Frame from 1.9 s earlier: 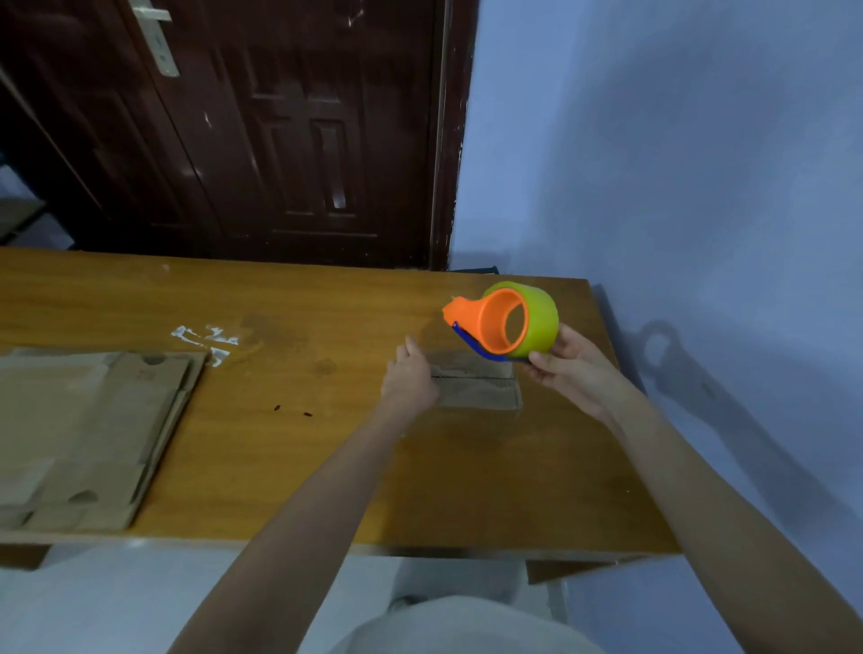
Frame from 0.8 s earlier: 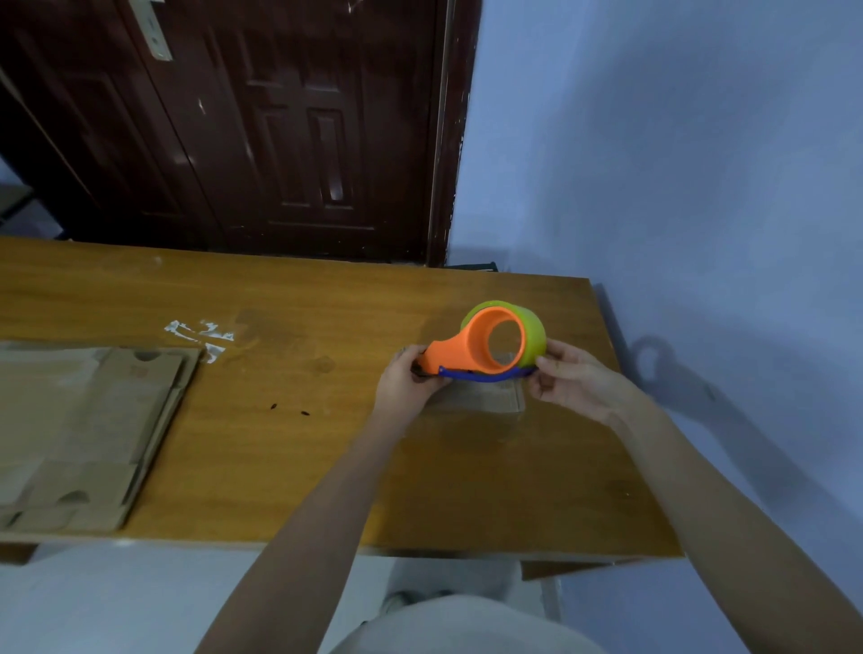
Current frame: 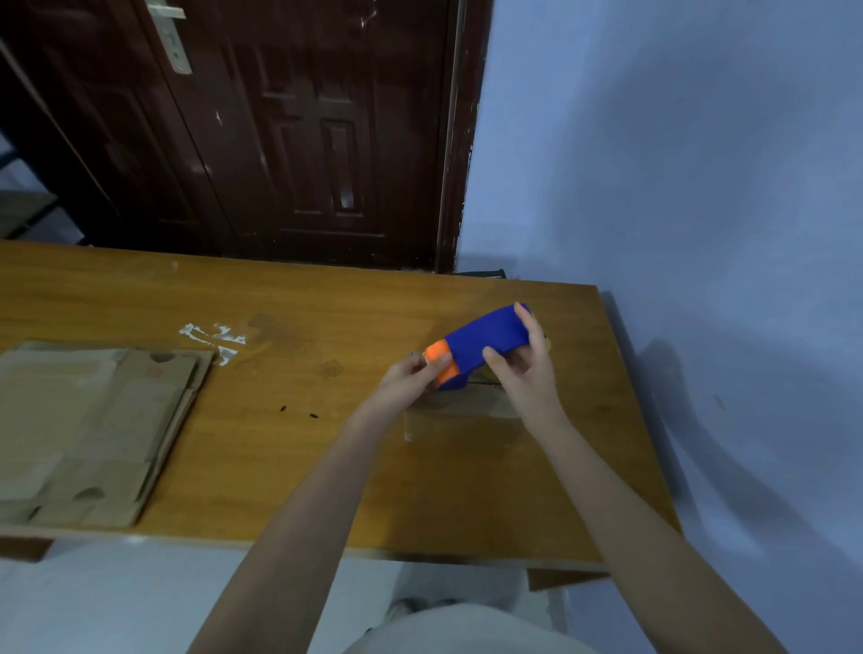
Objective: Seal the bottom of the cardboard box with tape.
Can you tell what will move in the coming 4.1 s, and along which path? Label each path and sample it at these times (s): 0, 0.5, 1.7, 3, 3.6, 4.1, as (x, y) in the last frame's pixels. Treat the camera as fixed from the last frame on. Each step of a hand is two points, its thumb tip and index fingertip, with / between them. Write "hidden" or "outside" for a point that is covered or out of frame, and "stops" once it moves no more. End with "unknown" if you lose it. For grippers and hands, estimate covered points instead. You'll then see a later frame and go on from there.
orange and blue tape dispenser with yellow roll: (479, 344) (482, 337) (493, 333) (484, 335) (531, 338) (558, 351)
left hand: (447, 355)/(443, 370) (414, 343)/(435, 372) (432, 344)/(426, 357) (419, 353)/(412, 364) (430, 352)/(426, 366) (449, 355)/(443, 369)
right hand: (483, 352)/(511, 307) (475, 339)/(521, 308) (495, 312)/(542, 318) (479, 314)/(523, 307) (529, 314)/(574, 314) (564, 331)/(605, 337)

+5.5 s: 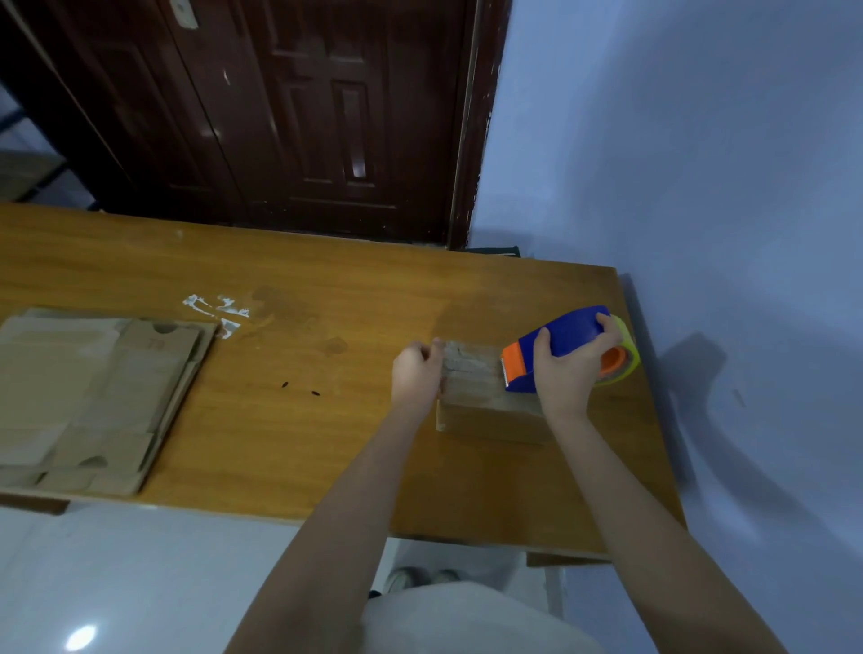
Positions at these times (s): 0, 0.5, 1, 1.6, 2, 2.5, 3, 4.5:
orange and blue tape dispenser with yellow roll: (566, 347) (555, 338) (560, 347) (513, 347) (497, 343) (516, 347) (545, 346) (529, 340)
small cardboard box: (491, 388) (491, 388) (491, 388) (451, 385) (431, 385) (436, 385) (445, 386) (422, 380)
left hand: (437, 338)/(437, 362) (434, 348)/(421, 365) (425, 381)/(407, 378) (421, 369)/(413, 336) (446, 397)/(425, 353) (448, 399)/(418, 362) (455, 398)/(426, 356) (482, 403)/(449, 346)
right hand: (544, 329)/(595, 313) (515, 332)/(549, 310) (524, 335)/(565, 316) (480, 337)/(525, 317) (465, 334)/(511, 310) (504, 330)/(555, 320) (516, 337)/(560, 316) (516, 325)/(566, 312)

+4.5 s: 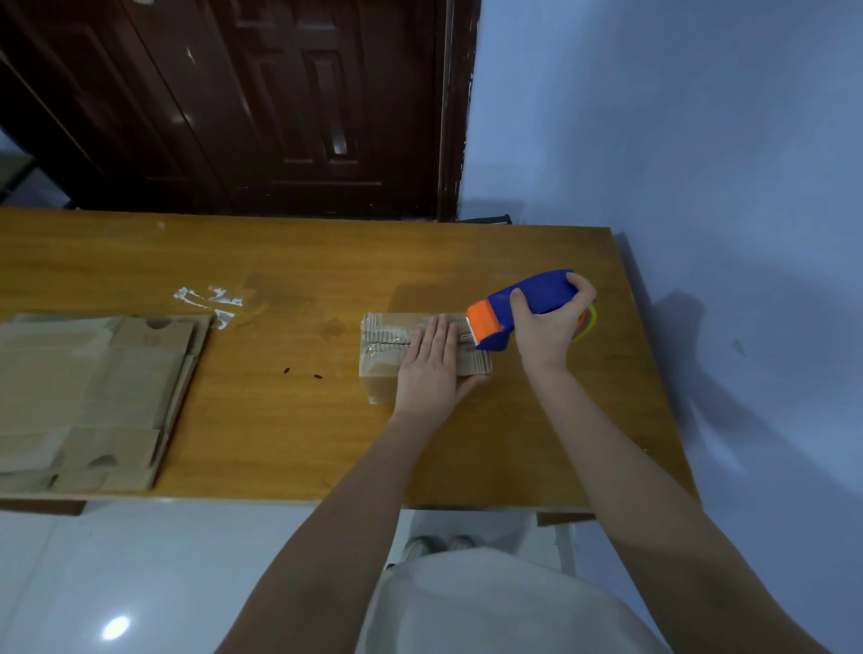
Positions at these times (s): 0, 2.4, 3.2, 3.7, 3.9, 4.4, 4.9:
orange and blue tape dispenser with yellow roll: (529, 306) (621, 308) (634, 268) (625, 275) (617, 290) (559, 334) (545, 332)
left hand: (486, 372)/(448, 319) (493, 373)/(462, 318) (501, 374)/(476, 312) (499, 374)/(474, 314) (499, 374)/(474, 315) (499, 373)/(471, 314) (496, 373)/(468, 319)
right hand: (515, 291)/(565, 274) (603, 290)/(660, 271) (595, 259)/(649, 220) (578, 272)/(618, 232) (576, 288)/(614, 250) (531, 323)/(569, 300) (512, 327)/(548, 303)

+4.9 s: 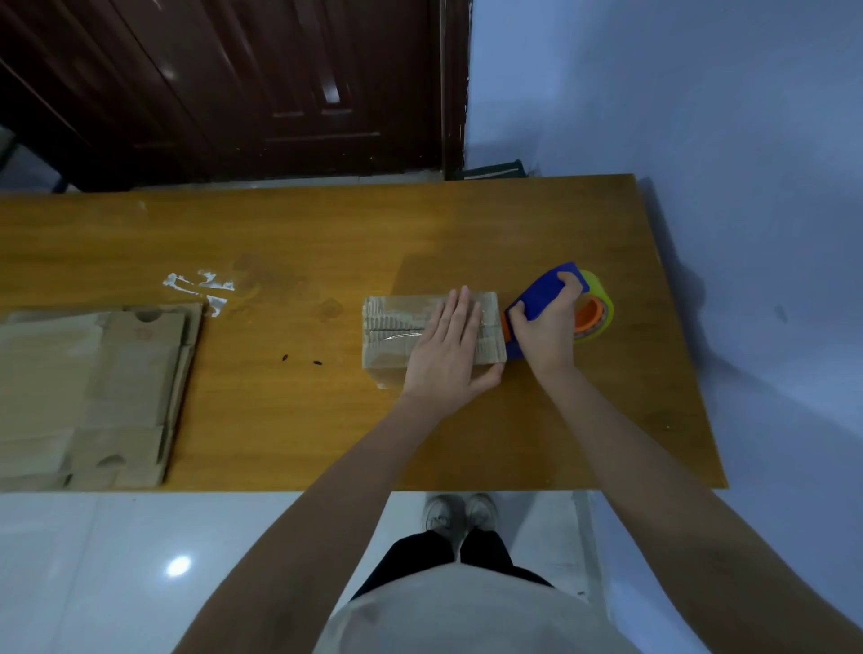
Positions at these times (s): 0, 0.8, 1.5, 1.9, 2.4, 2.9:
orange and blue tape dispenser with yellow roll: (557, 307) (601, 296) (636, 296) (633, 305) (609, 311) (616, 322)
left hand: (503, 358)/(471, 299) (502, 358)/(478, 304) (504, 358)/(477, 302) (517, 331)/(483, 280) (573, 382)/(558, 291) (579, 356)/(585, 311)
right hand: (521, 303)/(561, 274) (565, 291)/(606, 259) (606, 278)/(648, 241) (606, 279)/(632, 239) (588, 280)/(616, 246) (594, 273)/(635, 239)

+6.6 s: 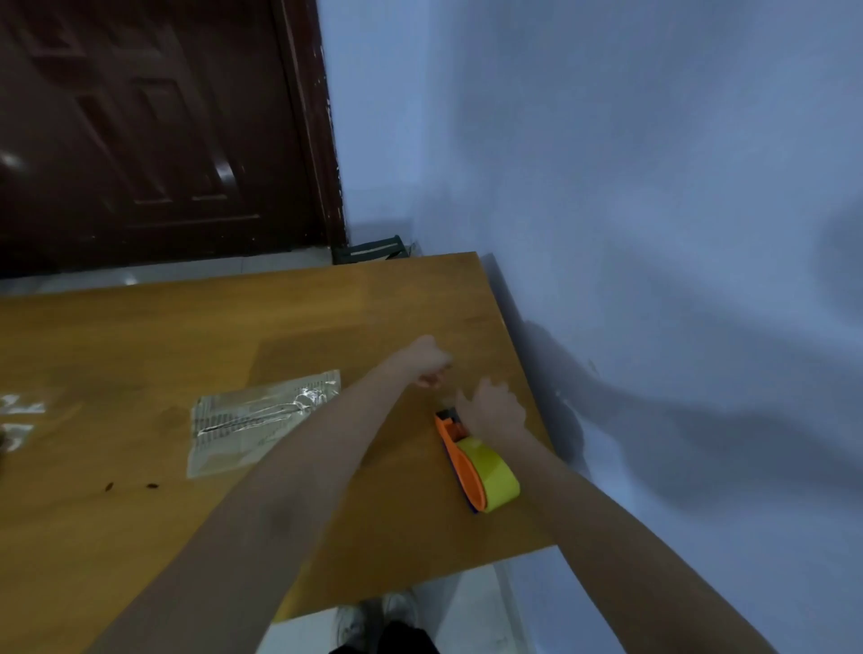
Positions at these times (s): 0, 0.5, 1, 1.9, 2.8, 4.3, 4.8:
small cardboard box: (263, 426) (285, 437) (283, 428) (285, 425) (275, 427) (305, 417) (310, 405)
left hand: (448, 361)/(443, 369) (302, 372)/(302, 352) (273, 438)/(271, 387) (281, 429)/(270, 384) (286, 427)/(269, 383) (258, 434)/(257, 445) (282, 430)/(273, 438)
right hand: (457, 386)/(482, 388) (364, 367)/(362, 375) (344, 390)/(343, 400) (347, 391)/(331, 398) (293, 440)/(307, 388) (308, 434)/(338, 413) (330, 413)/(348, 393)

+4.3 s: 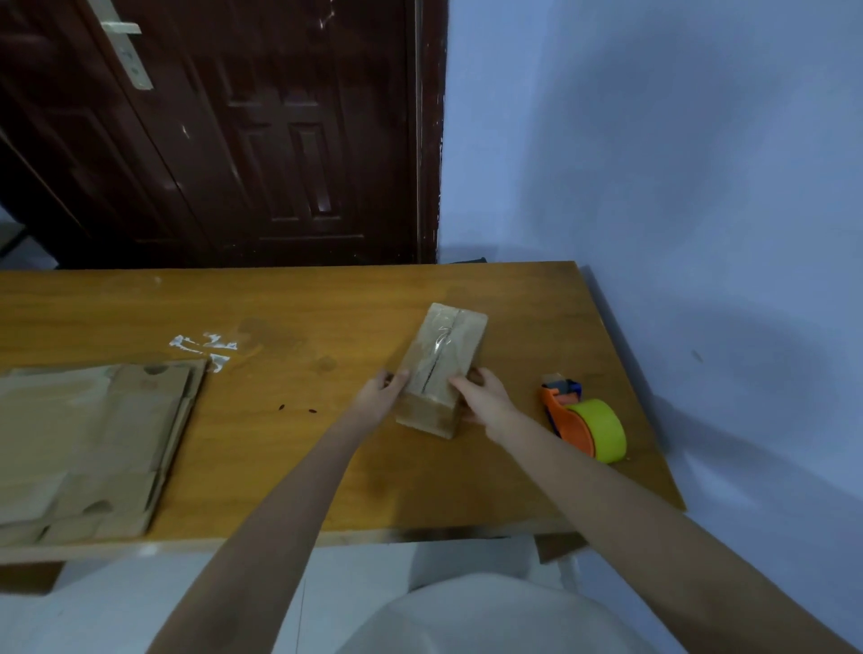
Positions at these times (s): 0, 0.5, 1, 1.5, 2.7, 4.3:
orange and blue tape dispenser with yellow roll: (583, 421) (583, 421) (583, 421) (580, 426) (584, 412) (499, 336)
left hand: (410, 369)/(401, 384) (430, 367)/(412, 383) (424, 355)/(406, 369) (432, 325)/(421, 313) (544, 438)/(572, 402) (477, 263)/(471, 275)
right hand: (450, 373)/(467, 367) (468, 359)/(477, 351) (511, 338)/(516, 317) (555, 375)/(585, 367) (596, 427)/(611, 422) (494, 330)/(509, 306)

